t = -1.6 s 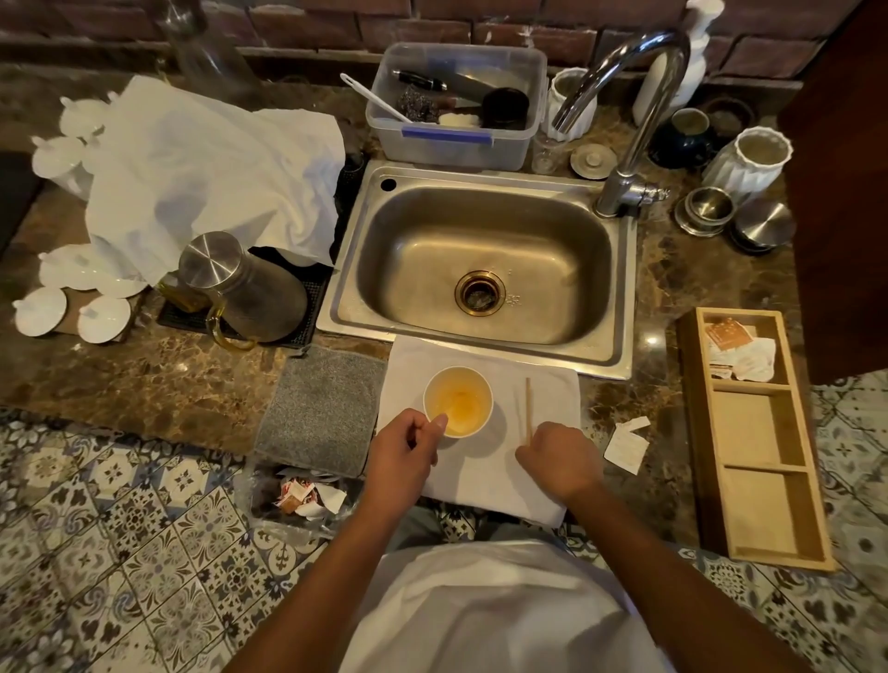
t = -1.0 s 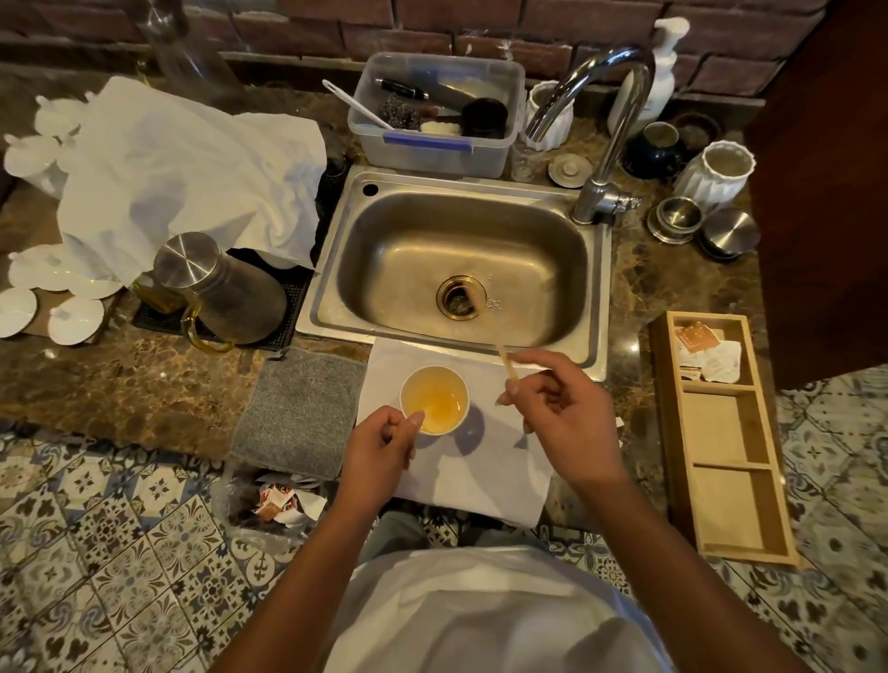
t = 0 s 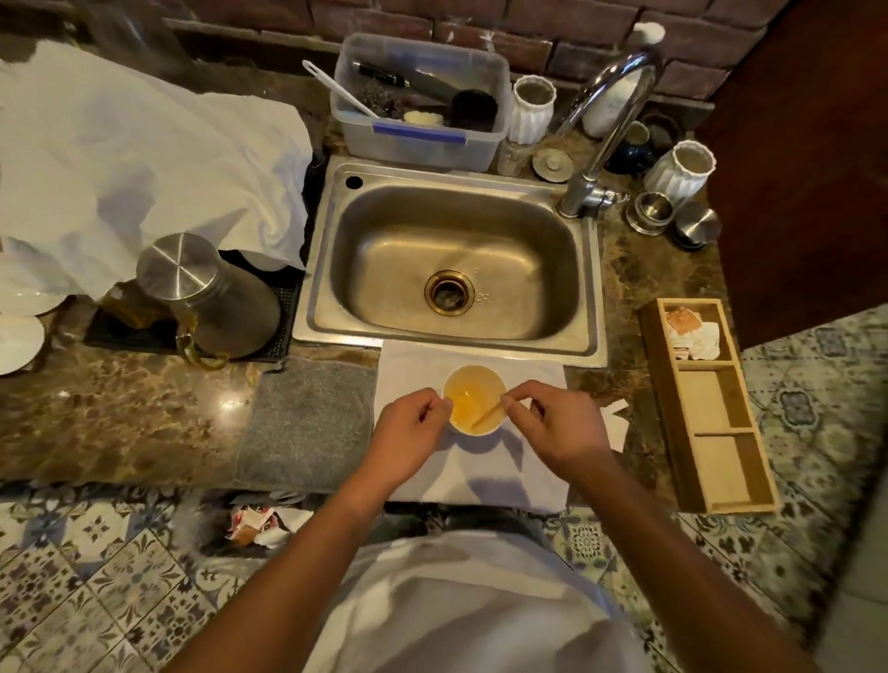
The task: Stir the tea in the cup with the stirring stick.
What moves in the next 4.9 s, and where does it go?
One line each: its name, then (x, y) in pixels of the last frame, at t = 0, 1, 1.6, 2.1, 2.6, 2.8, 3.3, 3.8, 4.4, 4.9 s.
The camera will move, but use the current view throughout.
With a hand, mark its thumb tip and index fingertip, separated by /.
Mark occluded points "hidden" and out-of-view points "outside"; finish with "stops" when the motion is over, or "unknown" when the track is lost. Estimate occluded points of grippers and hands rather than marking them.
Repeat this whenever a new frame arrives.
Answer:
wooden stirring stick: (493, 411) (470, 394) (476, 391) (470, 397) (467, 401) (478, 387) (479, 399) (481, 410) (466, 406) (474, 401)
right hand: (507, 395)/(503, 393) (481, 406)/(491, 405) (474, 387)/(483, 387) (474, 384)/(479, 383) (472, 391)/(476, 391) (483, 377)/(488, 379) (485, 369)/(494, 371) (495, 392)/(497, 390) (471, 388)/(473, 385) (479, 400)/(480, 389)

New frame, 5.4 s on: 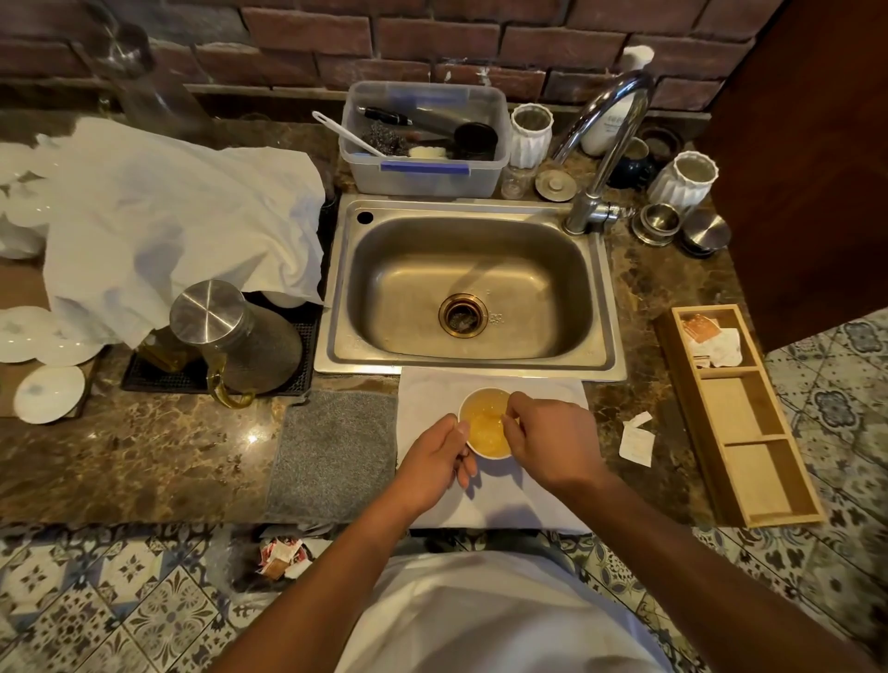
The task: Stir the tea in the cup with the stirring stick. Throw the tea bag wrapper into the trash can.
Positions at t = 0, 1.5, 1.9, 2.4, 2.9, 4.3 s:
wooden stirring stick: (501, 418) (488, 427) (516, 414) (604, 406) (559, 414) (530, 457)
right hand: (503, 410)/(508, 410) (496, 418)/(504, 417) (551, 399)/(557, 412) (670, 427)/(649, 442) (582, 464)/(571, 465) (546, 480)/(548, 497)

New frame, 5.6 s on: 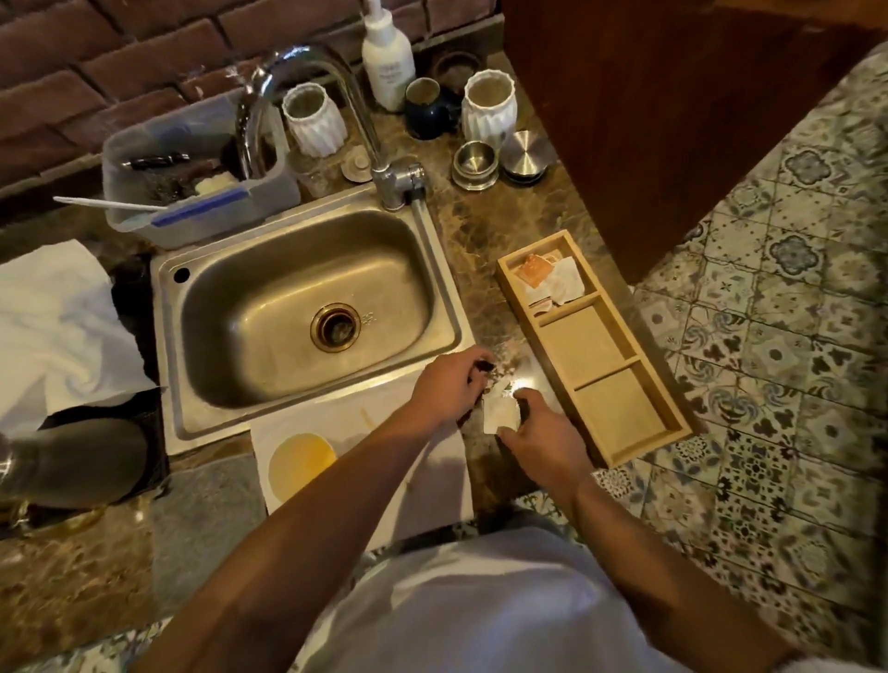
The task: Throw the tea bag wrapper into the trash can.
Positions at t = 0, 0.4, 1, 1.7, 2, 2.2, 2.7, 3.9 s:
white square tea bag wrapper: (499, 413) (502, 414) (506, 417) (504, 421) (513, 407) (511, 394) (449, 392) (117, 651)
small torn white wrapper strip: (499, 386) (506, 383) (510, 388) (499, 390) (491, 377) (484, 369) (381, 392) outside
left hand: (480, 374)/(495, 359) (501, 384)/(511, 365) (505, 384)/(506, 378) (494, 382)/(494, 393) (483, 366)/(483, 376) (470, 358)/(473, 366) (371, 378)/(377, 381) outside
right hand: (499, 428)/(514, 393) (508, 417)/(516, 387) (512, 420)/(523, 399) (514, 417)/(522, 412) (526, 403)/(527, 406) (522, 397)/(529, 391) (461, 392)/(471, 390) (139, 635)/(147, 641)

